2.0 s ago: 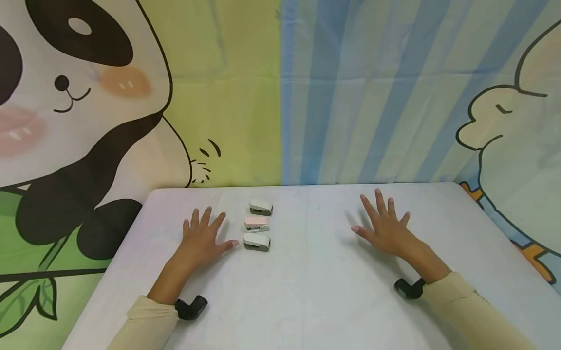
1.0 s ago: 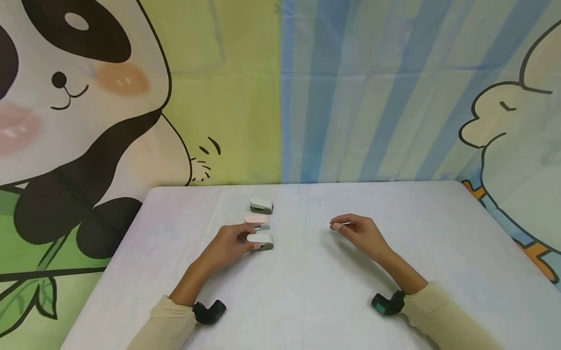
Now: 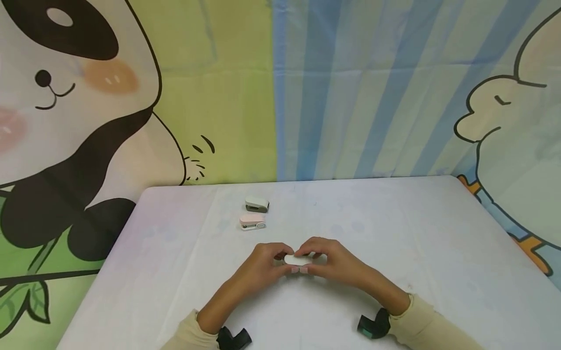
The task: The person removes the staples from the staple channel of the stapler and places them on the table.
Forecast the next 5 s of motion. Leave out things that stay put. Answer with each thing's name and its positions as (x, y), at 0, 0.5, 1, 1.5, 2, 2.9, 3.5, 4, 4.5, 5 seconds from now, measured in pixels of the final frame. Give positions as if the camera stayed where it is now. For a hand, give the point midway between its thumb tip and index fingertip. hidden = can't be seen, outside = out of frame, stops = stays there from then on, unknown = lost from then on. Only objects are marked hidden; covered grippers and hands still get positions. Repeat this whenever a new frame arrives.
white and gray mini stapler: (298, 262) (298, 268) (300, 271) (298, 273) (298, 274) (302, 272) (310, 274) (301, 277) stops
left hand: (295, 265) (292, 275) (295, 279) stops
right hand: (298, 264) (294, 270) (291, 275) (289, 277) (290, 277) (304, 270) (319, 274) (301, 276) (303, 279) (299, 282)

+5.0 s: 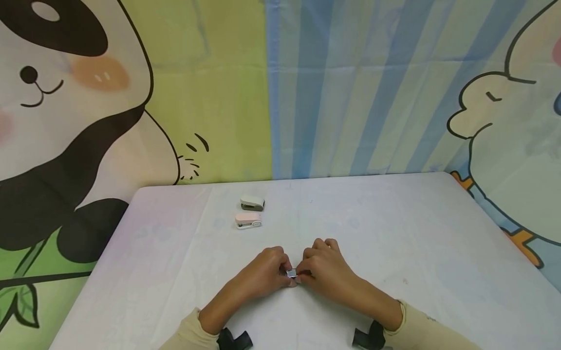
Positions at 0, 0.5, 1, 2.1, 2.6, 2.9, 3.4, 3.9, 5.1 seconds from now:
white and gray mini stapler: (295, 275) (296, 273) (297, 274) (300, 275) (308, 271) stops
small strip of staples: (292, 273) (291, 272) (291, 273) (298, 267) (307, 245) (312, 236) (319, 208) (314, 198) (313, 204)
right hand: (296, 280) (291, 274) (292, 274) (299, 269) (309, 246) (314, 237) (320, 209) (316, 198) (315, 204)

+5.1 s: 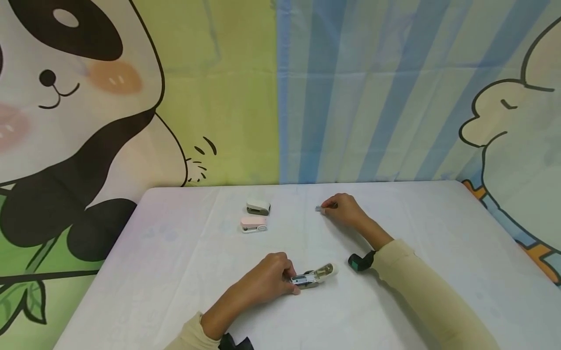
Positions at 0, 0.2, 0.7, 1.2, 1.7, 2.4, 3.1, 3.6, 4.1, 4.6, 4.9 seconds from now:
white and gray mini stapler: (312, 277) (311, 277) (312, 277) (312, 277) (314, 277) (320, 266) (358, 224) (362, 212) (360, 215) (357, 216) (354, 217)
left hand: (296, 287) (296, 287) (296, 288) (295, 288) (295, 288) (305, 278) (340, 231) (347, 219) (344, 221) (343, 224) (333, 216)
right hand: (321, 209) (323, 209) (320, 231) (322, 264) (328, 273) (336, 262) (373, 221) (378, 208) (375, 210) (375, 199) (363, 188)

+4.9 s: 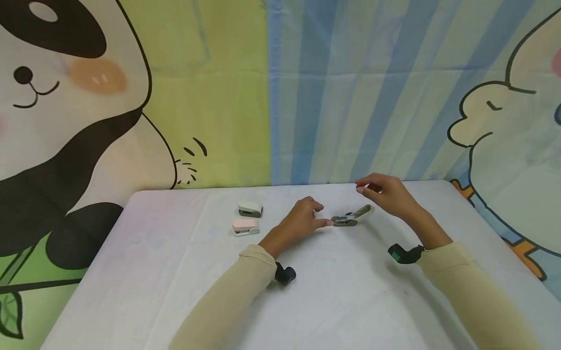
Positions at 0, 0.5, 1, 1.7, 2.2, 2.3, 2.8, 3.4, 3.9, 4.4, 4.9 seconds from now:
pink mini stapler: (245, 227) (245, 227) (245, 227) (245, 228) (254, 230) (256, 232) (268, 246) (283, 270) (288, 277) (286, 283) (283, 284)
left hand: (327, 217) (293, 208) (246, 215) (239, 232) (247, 235) (250, 237) (262, 251) (277, 277) (282, 283) (283, 288) (282, 289)
right hand: (356, 189) (316, 202) (275, 213) (251, 227) (260, 229) (263, 231) (275, 246) (291, 272) (295, 280) (288, 283) (272, 288)

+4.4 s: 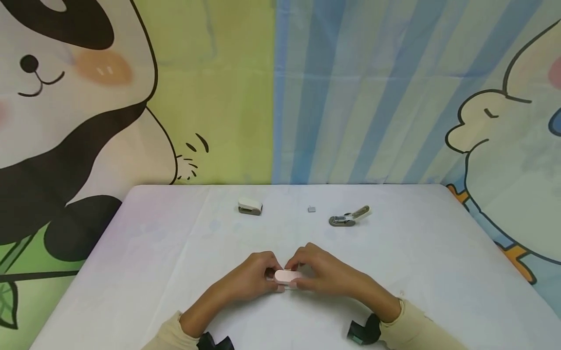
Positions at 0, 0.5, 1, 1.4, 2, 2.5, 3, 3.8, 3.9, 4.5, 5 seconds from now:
pink mini stapler: (287, 278) (283, 279) (283, 279) (280, 279) (277, 279) (282, 277) (288, 276) (297, 278) (300, 278) (294, 280) (286, 283)
right hand: (287, 279) (271, 284) (272, 282) (273, 283) (274, 283) (277, 280) (287, 275) (317, 276) (320, 278) (300, 270) (287, 282)

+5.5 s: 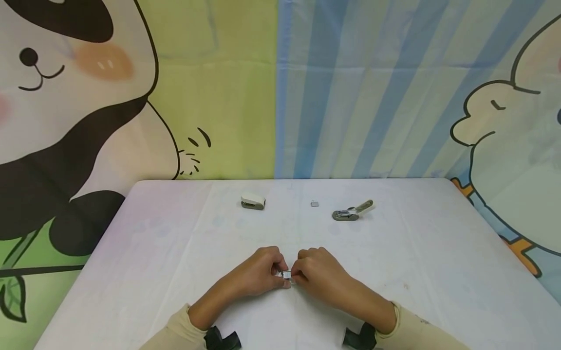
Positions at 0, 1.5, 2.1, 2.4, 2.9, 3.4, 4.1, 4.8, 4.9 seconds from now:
pink mini stapler: (289, 278) (298, 275) (305, 273) stops
small strip of staples: (287, 274) (292, 250) (305, 214) (305, 213) (307, 217) stops
right hand: (290, 281) (292, 250) (305, 216) (305, 213) (306, 217) (308, 218) (308, 245) (323, 271) (322, 272)

